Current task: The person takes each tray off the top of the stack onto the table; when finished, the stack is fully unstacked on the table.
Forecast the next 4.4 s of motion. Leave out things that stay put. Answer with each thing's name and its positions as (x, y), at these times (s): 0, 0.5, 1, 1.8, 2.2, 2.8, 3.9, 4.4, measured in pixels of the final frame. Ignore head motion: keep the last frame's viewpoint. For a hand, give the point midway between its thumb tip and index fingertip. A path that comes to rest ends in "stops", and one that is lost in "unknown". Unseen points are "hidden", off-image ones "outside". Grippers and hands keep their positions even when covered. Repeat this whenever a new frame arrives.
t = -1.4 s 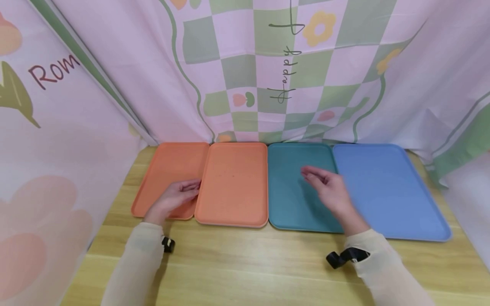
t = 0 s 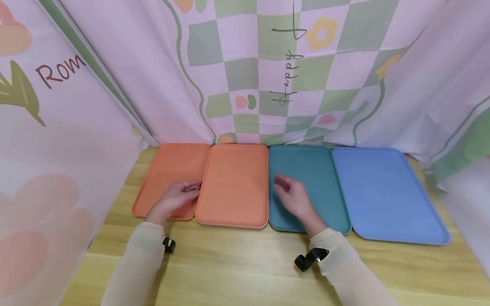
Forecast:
orange plastic tray: (235, 183) (235, 183) (235, 183) (235, 183) (237, 181) (250, 180) (268, 188) (275, 198)
right hand: (285, 180) (281, 181) (276, 181) (277, 181) (280, 178) (293, 178) (310, 176) (314, 177)

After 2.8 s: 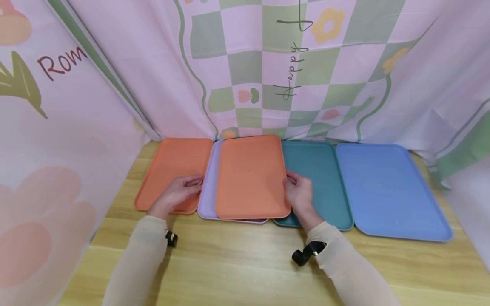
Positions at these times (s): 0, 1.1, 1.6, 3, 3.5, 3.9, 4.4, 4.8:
orange plastic tray: (252, 176) (270, 184) (277, 193) (276, 243) (275, 255) (274, 262) (273, 266) (272, 269)
right hand: (295, 174) (313, 172) (316, 173) (300, 202) (294, 212) (293, 219) (291, 224) (290, 226)

